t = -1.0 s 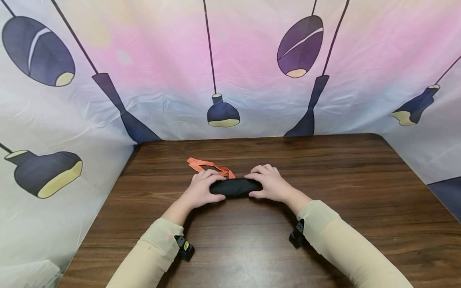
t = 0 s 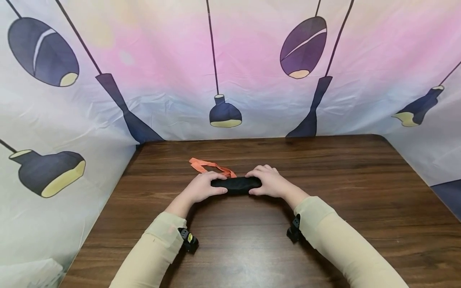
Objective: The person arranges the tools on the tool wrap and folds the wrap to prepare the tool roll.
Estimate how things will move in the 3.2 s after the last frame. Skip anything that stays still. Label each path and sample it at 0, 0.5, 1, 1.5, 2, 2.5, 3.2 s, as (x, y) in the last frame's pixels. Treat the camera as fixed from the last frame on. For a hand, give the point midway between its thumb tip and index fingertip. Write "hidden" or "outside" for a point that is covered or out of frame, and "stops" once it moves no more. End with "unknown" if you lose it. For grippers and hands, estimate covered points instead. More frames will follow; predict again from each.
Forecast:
left hand: (221, 184) (220, 182) (221, 180) (222, 177) (221, 181) (221, 181) (215, 177)
right hand: (241, 185) (242, 183) (245, 181) (243, 180) (242, 179) (244, 179) (250, 176)

